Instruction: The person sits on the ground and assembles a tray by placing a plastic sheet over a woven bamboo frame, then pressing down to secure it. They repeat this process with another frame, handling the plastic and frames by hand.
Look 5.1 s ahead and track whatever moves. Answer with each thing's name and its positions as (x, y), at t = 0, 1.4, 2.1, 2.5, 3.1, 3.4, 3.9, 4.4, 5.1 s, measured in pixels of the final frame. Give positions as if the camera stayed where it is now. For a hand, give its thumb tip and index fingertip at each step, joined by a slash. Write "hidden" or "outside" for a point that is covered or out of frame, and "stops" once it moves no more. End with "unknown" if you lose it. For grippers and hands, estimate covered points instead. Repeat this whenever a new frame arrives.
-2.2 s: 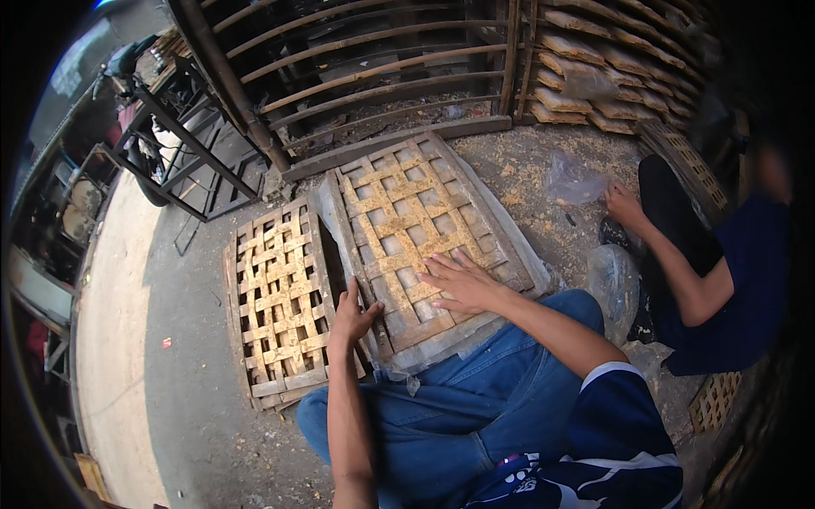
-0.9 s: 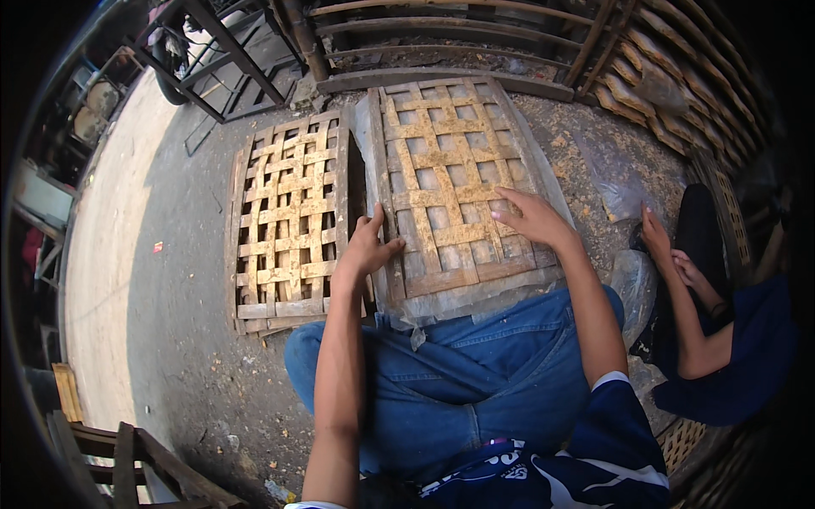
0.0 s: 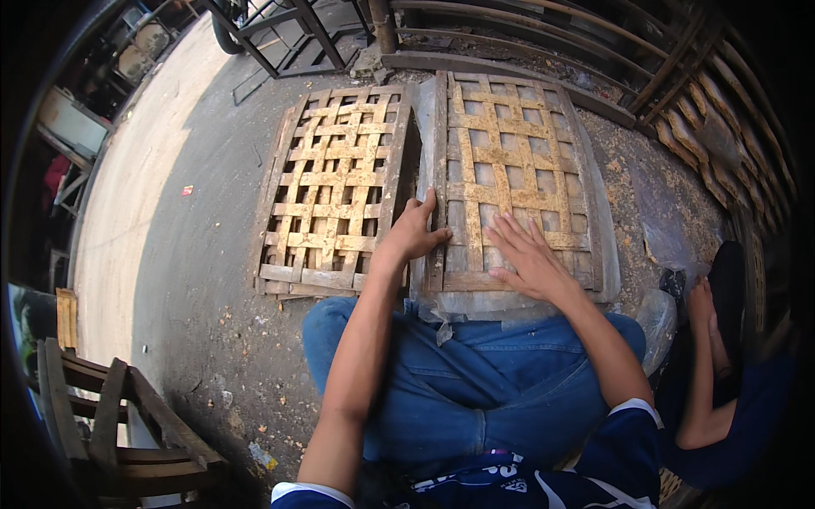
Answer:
right hand: (493, 272)/(493, 229) (463, 215)/(450, 194) (471, 242)/(455, 233) (523, 243)/(528, 213) (571, 193)/(582, 171) (594, 182)/(607, 164) (579, 164)/(593, 144) (585, 146)/(598, 133) (583, 153)/(602, 150)

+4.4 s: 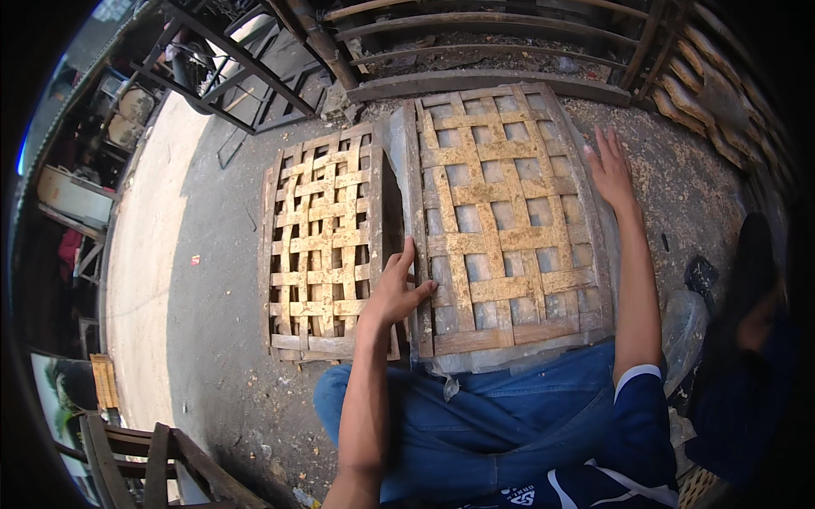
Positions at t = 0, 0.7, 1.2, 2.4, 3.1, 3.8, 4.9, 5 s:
left hand: (434, 285)/(407, 238) (442, 280)/(416, 232) (440, 281)/(415, 234) (443, 277)/(418, 231) (450, 274)/(425, 230) (442, 275)/(418, 230) (440, 276)/(415, 231) (435, 276)/(410, 230)
right hand: (584, 148)/(596, 128) (583, 155)/(604, 145) (571, 156)/(591, 136) (471, 289)/(463, 242) (549, 263)/(553, 222) (551, 308)/(543, 252) (590, 274)/(599, 234) (606, 316)/(618, 268)

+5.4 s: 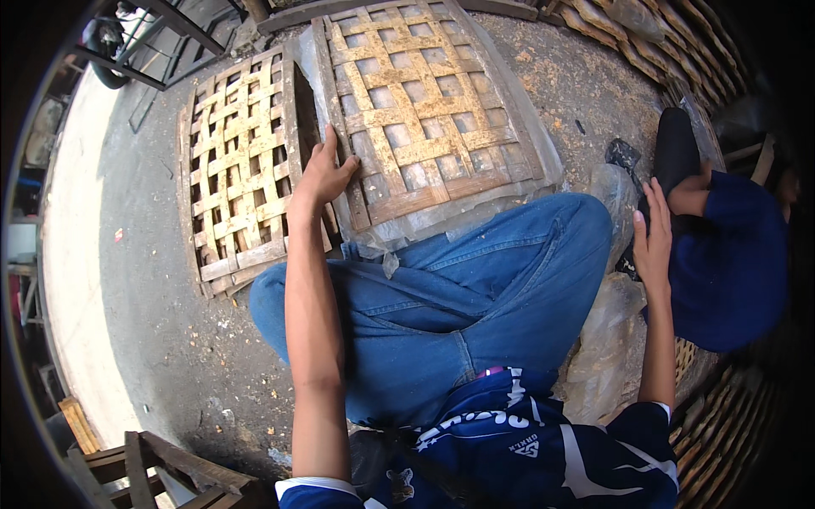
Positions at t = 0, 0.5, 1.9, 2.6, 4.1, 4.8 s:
crumpled translucent plastic sheet with crumbs: (606, 341) (606, 341) (603, 354) (645, 316) (402, 34) (449, 106)
left hand: (350, 150)/(319, 118) (355, 155)/(325, 125) (357, 154)/(330, 124) (353, 154)/(324, 124) (355, 133)/(334, 126) (395, 154)/(377, 127)
right hand: (640, 211)/(647, 185) (622, 238)/(625, 202) (625, 301)/(628, 296) (712, 227)/(716, 212) (401, 140)/(378, 110) (512, 121)/(517, 119)

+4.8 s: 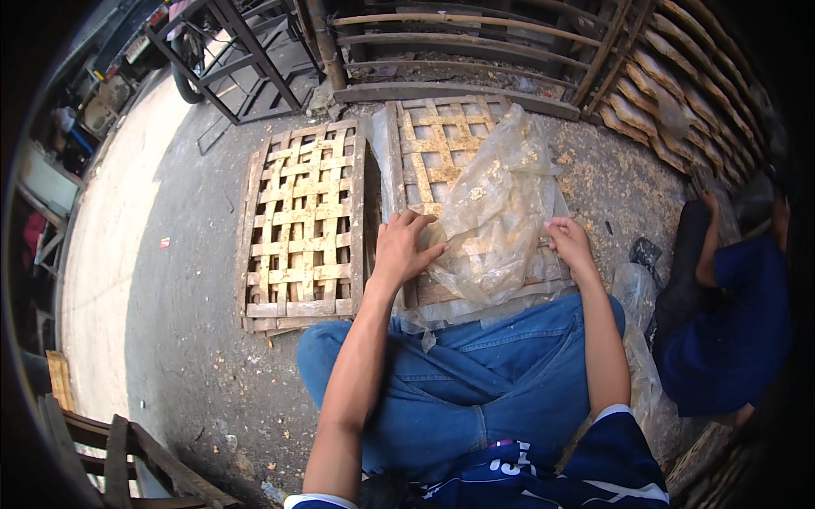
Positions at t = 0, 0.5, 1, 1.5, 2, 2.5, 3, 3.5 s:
crumpled translucent plastic sheet with crumbs: (497, 214) (495, 213) (496, 211) (496, 209) (496, 210) (503, 209) (510, 201) (519, 202)
left hand: (444, 247)/(432, 220) (436, 250)/(430, 234) (430, 237)/(422, 223) (425, 240)/(409, 226) (420, 242)/(410, 238) (461, 256)/(457, 252) (470, 259)/(467, 252) (485, 282)/(483, 262)
right hand: (546, 225)/(550, 222) (536, 227)/(547, 221) (538, 226)/(544, 228) (539, 225)/(544, 227) (536, 225)/(541, 225) (531, 221)/(536, 217) (508, 245)/(514, 214) (497, 254)/(495, 240)

